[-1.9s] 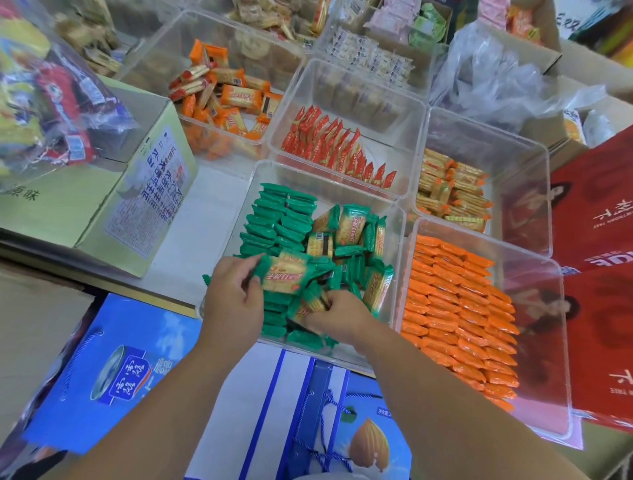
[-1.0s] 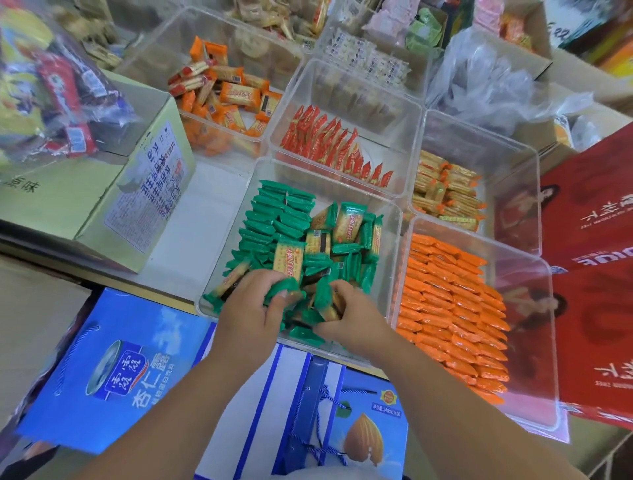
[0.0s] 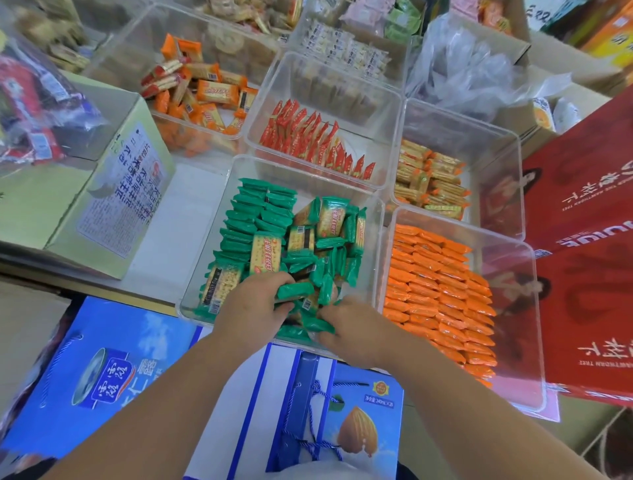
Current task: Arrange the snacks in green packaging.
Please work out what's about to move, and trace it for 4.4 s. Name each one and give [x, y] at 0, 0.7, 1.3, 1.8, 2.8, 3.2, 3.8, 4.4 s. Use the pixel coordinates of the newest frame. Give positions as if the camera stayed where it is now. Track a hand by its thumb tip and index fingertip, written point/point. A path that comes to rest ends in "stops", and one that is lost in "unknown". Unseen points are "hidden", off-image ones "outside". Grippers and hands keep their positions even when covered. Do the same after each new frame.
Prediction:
green cracker packet: [295, 292] [278, 292] [294, 285] [298, 309] [295, 314] [298, 315] hidden hidden
left hand: [292, 302]/[296, 284] [282, 302]/[279, 288] [284, 301]/[283, 283] [293, 309]/[301, 296] [296, 312]/[300, 297] [302, 314]/[301, 299] [275, 291]/[274, 273] [278, 284]/[277, 286]
right hand: [314, 331]/[324, 326] [331, 304]/[319, 303] [313, 299]/[314, 282] [356, 270]/[337, 241] [321, 317]/[317, 295] [302, 302]/[304, 286] [289, 296]/[288, 292] [300, 298]/[315, 276]

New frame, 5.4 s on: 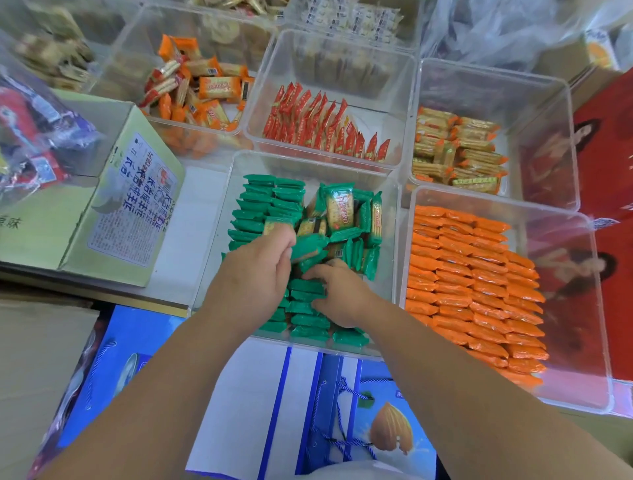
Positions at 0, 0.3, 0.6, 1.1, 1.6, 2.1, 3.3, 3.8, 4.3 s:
green cracker packet: [340, 208] [340, 208] [340, 208] [340, 208] [340, 208] [340, 208] [336, 195] [339, 199] [328, 175]
green cracker packet: [310, 246] [326, 258] [325, 271] [316, 269] hidden hidden hidden hidden hidden
green cracker packet: hidden hidden [311, 238] [311, 238] [313, 237] [292, 209] hidden hidden hidden
left hand: [288, 249]/[288, 253] [310, 253]/[310, 258] [307, 270]/[314, 266] [300, 261]/[299, 252] [309, 248]/[297, 230] [288, 217]/[282, 221] [330, 222]/[321, 219] [331, 212]/[329, 181] [323, 186]/[319, 177]
right hand: [312, 301]/[304, 274] [302, 299]/[329, 262] [311, 297]/[320, 268] [314, 265]/[320, 260] [312, 268]/[326, 235] [314, 261]/[316, 238] [337, 243]/[355, 238] [340, 230]/[348, 230] [353, 219]/[351, 204]

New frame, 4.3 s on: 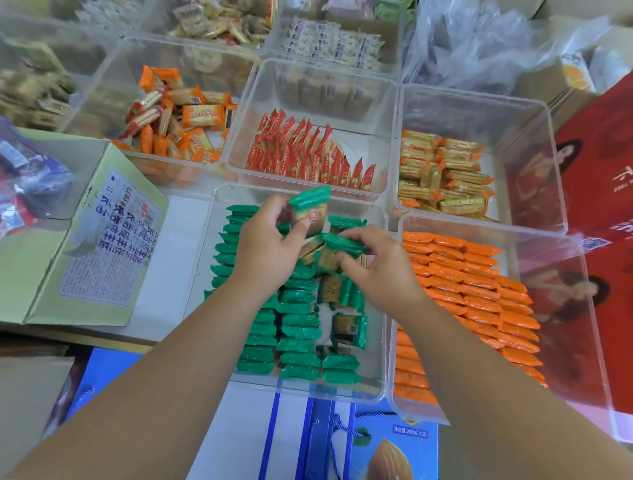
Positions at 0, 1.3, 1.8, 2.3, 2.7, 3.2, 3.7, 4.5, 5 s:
green cracker packet: [311, 210] [300, 325] [304, 310] [345, 327] hidden hidden hidden hidden hidden
left hand: [306, 220]/[302, 212] [298, 333]/[291, 305] [306, 317]/[297, 294] [339, 327]/[343, 321] [312, 297]/[295, 253] [311, 313]/[290, 270] [312, 313]/[290, 271] [311, 313]/[291, 272] [312, 314]/[290, 267]
right hand: [339, 253]/[337, 238] [352, 327]/[360, 310] [361, 344]/[335, 323] [368, 326]/[375, 331] [313, 248]/[312, 240] [322, 262]/[316, 249] [315, 272]/[319, 261] [318, 275]/[312, 252] [302, 257]/[309, 240]

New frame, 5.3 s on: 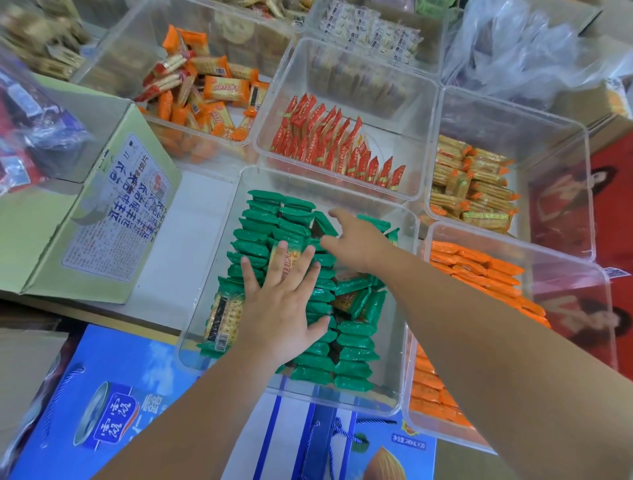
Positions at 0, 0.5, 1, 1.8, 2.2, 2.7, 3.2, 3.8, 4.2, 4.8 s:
green cracker packet: [285, 262] [285, 262] [285, 262] [283, 303] [351, 205] [325, 231] hidden hidden hidden hidden
green cracker packet: [225, 320] [225, 320] [229, 321] [236, 324] [224, 268] [309, 194] [331, 217] hidden hidden hidden
green cracker packet: [324, 225] [328, 236] [314, 242] [328, 241] hidden hidden hidden hidden hidden hidden
left hand: [330, 314]/[312, 263] [315, 290]/[305, 264] [253, 331]/[235, 282] [222, 325]/[237, 300] [223, 271]/[216, 248] [301, 200]/[308, 175] [317, 217]/[319, 219] [341, 249]/[330, 209] [359, 313]/[354, 271] [355, 307]/[345, 288]
right hand: [320, 237]/[328, 210] [344, 242]/[323, 229] [298, 248]/[307, 228] [271, 310]/[289, 270] [359, 209]/[358, 183] [334, 234]/[324, 224] [343, 246]/[335, 227] [353, 291]/[362, 255] [377, 309]/[387, 265] [389, 320]/[375, 287]

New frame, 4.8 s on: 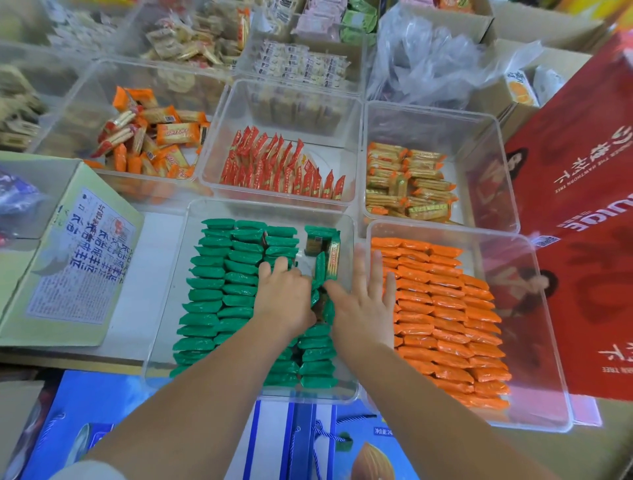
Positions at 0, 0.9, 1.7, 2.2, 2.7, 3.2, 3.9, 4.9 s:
green cracker packet: [315, 297] [300, 285] [310, 295] [326, 299] hidden hidden hidden hidden
bunch of green cracker packets: [320, 268] [320, 268] [320, 268] [320, 268] [335, 257] [331, 255] [304, 311] [399, 306]
green cracker packet: [333, 257] [333, 257] [333, 257] [333, 257] [333, 257] [333, 257] [333, 257] [330, 269]
left hand: [314, 311]/[302, 295] [304, 299]/[299, 271] [320, 304]/[305, 290] [335, 309]/[315, 295] [346, 271]/[334, 255] [334, 270]/[329, 254] [284, 314]/[301, 307] [335, 270]/[322, 263]
right hand: [345, 317]/[328, 288] [308, 311]/[315, 303] [331, 328]/[324, 324] [341, 325]/[359, 287] [342, 327]/[359, 287] [341, 327]/[359, 286] [313, 334]/[305, 291] [394, 310]/[405, 293]

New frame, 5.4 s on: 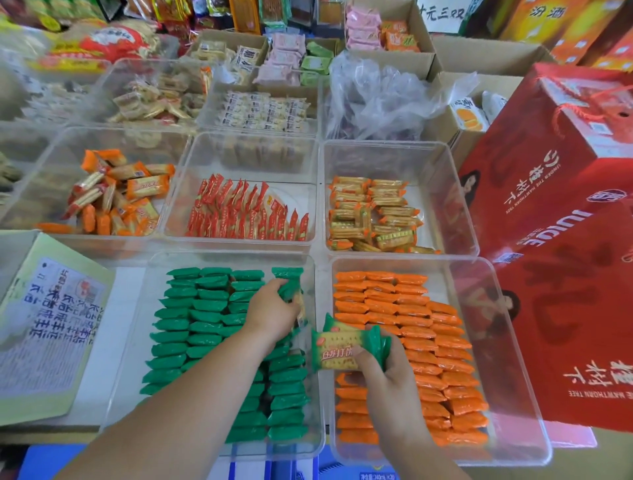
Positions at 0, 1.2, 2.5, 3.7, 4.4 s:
bunch of green cracker packets: [347, 346] [343, 343] [271, 326] hidden hidden
green cracker packet: [293, 295] [280, 318] hidden hidden hidden
green cracker packet: [288, 274] [288, 274] [288, 274] [277, 304] [271, 316]
left hand: [295, 301]/[289, 278] [274, 327]/[266, 302] [185, 366]/[127, 321] [194, 370]/[129, 322] [150, 366]/[128, 327]
right hand: [357, 348]/[361, 332] [352, 342]/[354, 330] [257, 323]/[272, 295] [264, 292]/[268, 299] [273, 367]/[310, 355]

